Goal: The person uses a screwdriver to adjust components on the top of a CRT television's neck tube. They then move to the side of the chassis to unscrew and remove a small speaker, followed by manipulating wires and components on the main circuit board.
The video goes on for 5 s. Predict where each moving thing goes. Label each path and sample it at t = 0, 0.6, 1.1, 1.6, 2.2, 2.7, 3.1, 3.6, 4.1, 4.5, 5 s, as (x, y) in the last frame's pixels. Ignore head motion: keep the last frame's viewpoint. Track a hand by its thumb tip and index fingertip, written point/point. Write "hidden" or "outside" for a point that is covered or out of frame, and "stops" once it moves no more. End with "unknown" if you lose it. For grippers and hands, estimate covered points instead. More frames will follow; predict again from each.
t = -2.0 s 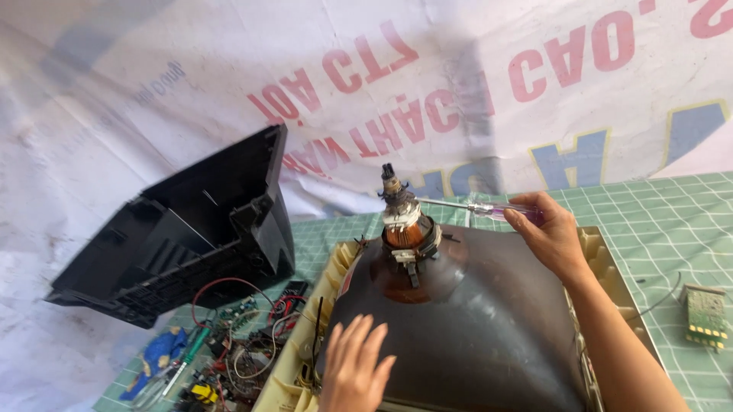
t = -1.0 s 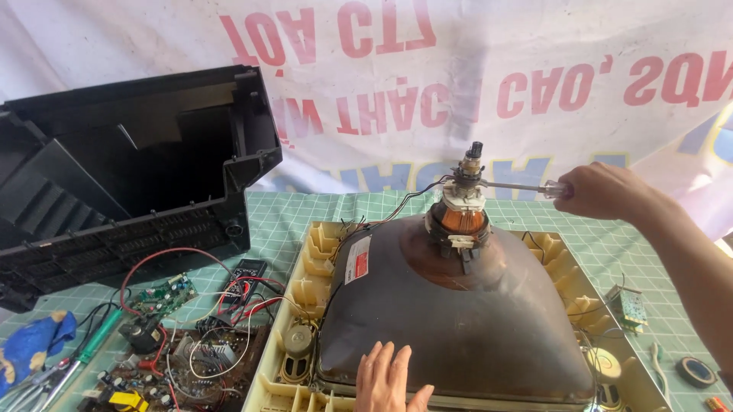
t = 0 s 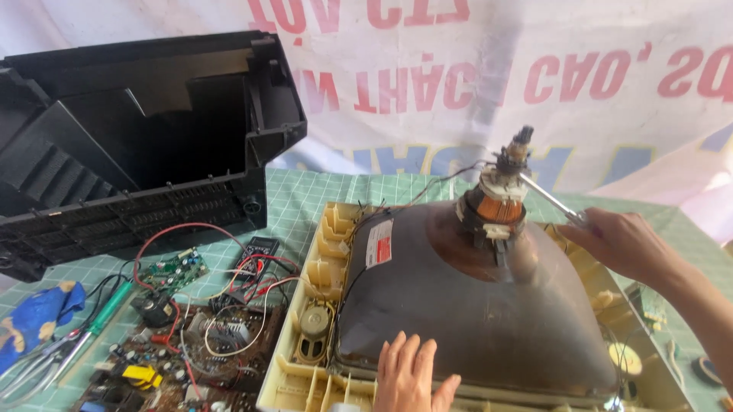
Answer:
screwdriver with clear purple handle: (569, 214) (614, 355) (622, 344) (687, 128) (563, 129) (565, 131) (563, 133) (562, 133) (566, 136) (602, 138) (591, 238)
left hand: (456, 380)/(433, 344) (468, 393)/(443, 354) (473, 374)/(461, 337) (507, 178)/(497, 161) (527, 131)/(518, 125) (509, 140)/(501, 148) (499, 157)/(492, 170) (544, 152)/(497, 173) (522, 248)/(510, 221) (505, 266)/(498, 241) (505, 243)/(496, 232)
right hand: (566, 233)/(590, 241) (613, 384)/(625, 385) (623, 376)/(621, 348) (638, 135)/(631, 165) (544, 154)/(542, 149) (537, 155)/(542, 148) (534, 155)/(538, 149) (535, 153)/(540, 149) (537, 154)/(541, 150) (577, 154)/(580, 150) (568, 256)/(573, 251)

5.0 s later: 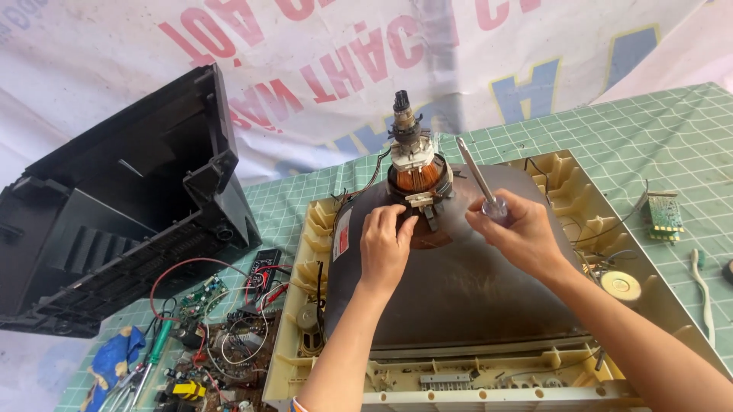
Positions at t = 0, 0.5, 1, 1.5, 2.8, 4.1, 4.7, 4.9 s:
screwdriver with clear purple handle: (488, 195) (514, 197) (525, 194) (519, 196) (527, 194) (511, 204) (517, 215) (520, 217)
left hand: (415, 218)/(404, 209) (426, 219)/(414, 208) (445, 205)/(425, 201) (464, 192)/(453, 182) (444, 164)/(440, 165) (455, 191)/(457, 165) (356, 305)/(345, 286) (358, 318)/(349, 300)
right hand: (467, 219)/(474, 212) (491, 219)/(495, 213) (504, 212)/(511, 208) (503, 211)/(508, 205) (513, 208)/(518, 204) (512, 219)/(517, 195) (516, 227)/(520, 210) (518, 229)/(523, 213)

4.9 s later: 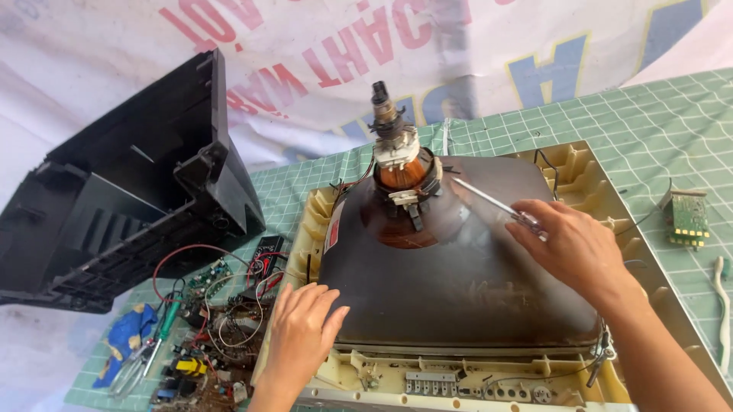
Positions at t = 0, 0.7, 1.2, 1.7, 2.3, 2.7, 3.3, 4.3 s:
screwdriver with clear purple handle: (514, 214) (478, 286) (441, 310) (413, 348) (356, 306) (357, 302) (337, 301) (260, 310)
left hand: (343, 312)/(336, 294) (328, 358)/(320, 340) (325, 362)/(316, 344) (261, 352)/(253, 338) (291, 326)/(282, 310) (247, 327)/(234, 317) (247, 330)/(239, 320) (266, 341)/(278, 320)
right hand: (511, 227)/(519, 210) (488, 307)/(477, 270) (450, 334)/(445, 294) (426, 360)/(423, 332) (380, 318)/(364, 288) (377, 318)/(369, 288) (363, 307)/(335, 283) (270, 313)/(267, 305)

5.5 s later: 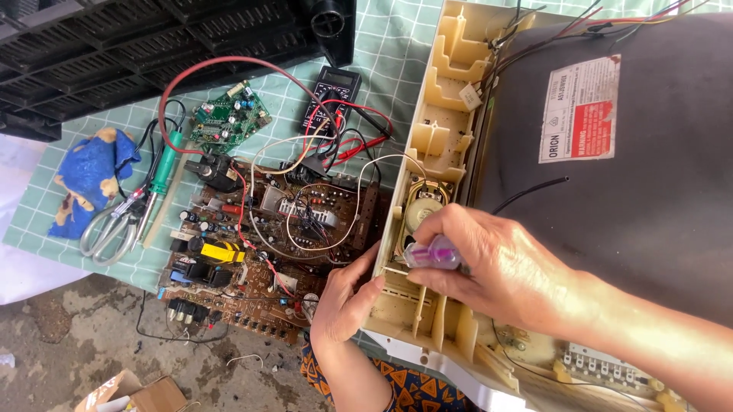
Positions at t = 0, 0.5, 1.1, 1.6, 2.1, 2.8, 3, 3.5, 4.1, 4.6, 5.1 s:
screwdriver with clear purple handle: (424, 255) (412, 261) (413, 268) (409, 246) (413, 268) (396, 264) (392, 271) (390, 270) (392, 281) (394, 287) (389, 291)
left hand: (383, 282)/(385, 241) (382, 281)/(385, 242) (383, 280)/(385, 240) (381, 281)/(384, 240) (379, 275)/(360, 235) (422, 267)/(391, 248) (420, 272)/(393, 247) (410, 273)/(396, 254) (382, 308)/(337, 280) (247, 330)/(225, 325) (257, 324)/(220, 326)
right hand: (419, 278)/(432, 242) (405, 292)/(415, 258) (408, 281)/(409, 268) (402, 257)/(412, 226) (434, 279)/(408, 270) (389, 294)/(384, 245) (387, 297)/(368, 250) (390, 291)/(369, 255) (412, 285)/(397, 266) (411, 279)/(400, 265) (399, 286)/(390, 272)

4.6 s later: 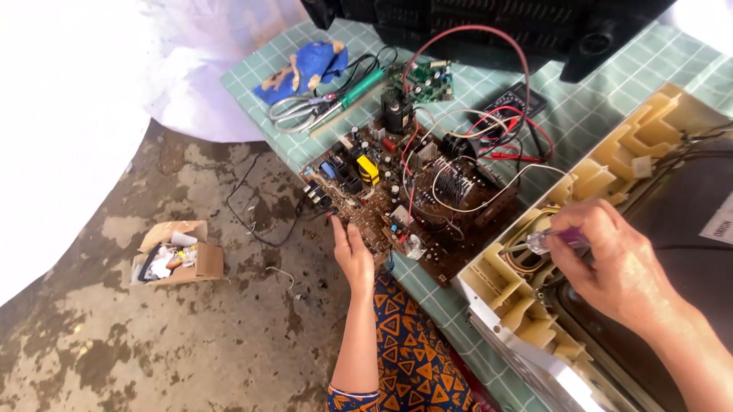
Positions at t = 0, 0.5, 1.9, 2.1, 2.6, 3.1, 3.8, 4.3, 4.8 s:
screwdriver with clear purple handle: (538, 241) (537, 240) (517, 228) hidden hidden hidden (532, 230) stops
left hand: (351, 229)/(332, 217) (352, 233)/(328, 216) (517, 247)/(523, 251) (492, 242)/(489, 235) (492, 232)/(496, 228) (503, 242)/(498, 238) (524, 241)/(531, 232) (539, 247)/(541, 233) (533, 245)/(534, 237)
right hand: (553, 244)/(562, 225) (544, 242)/(552, 225) (525, 237)/(545, 221) (538, 229)/(563, 210) (554, 234)/(572, 225) (534, 242)/(551, 225) (529, 242)/(541, 228) (536, 241)/(542, 225) (532, 242)/(544, 222)

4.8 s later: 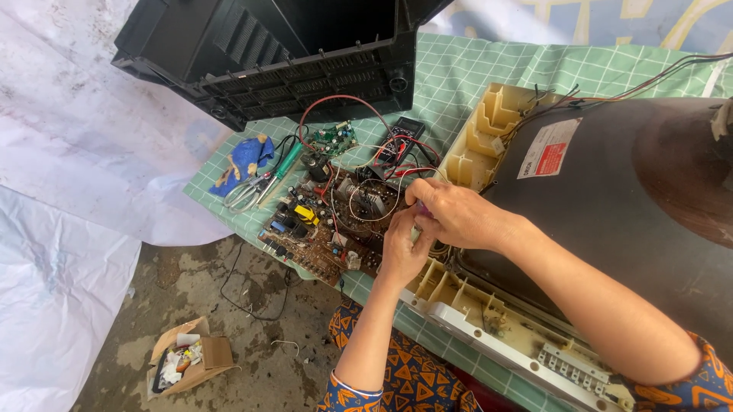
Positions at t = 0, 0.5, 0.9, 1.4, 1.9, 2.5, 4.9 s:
screwdriver with clear purple handle: (420, 213) (423, 205) (414, 215) (415, 207) (409, 212) (420, 209) (403, 235)
left hand: (430, 222)/(427, 216) (430, 222)/(429, 210) (431, 221)/(428, 211) (434, 219)/(433, 208) (424, 218)/(417, 207) (437, 221)/(431, 204) (423, 237)/(409, 221)

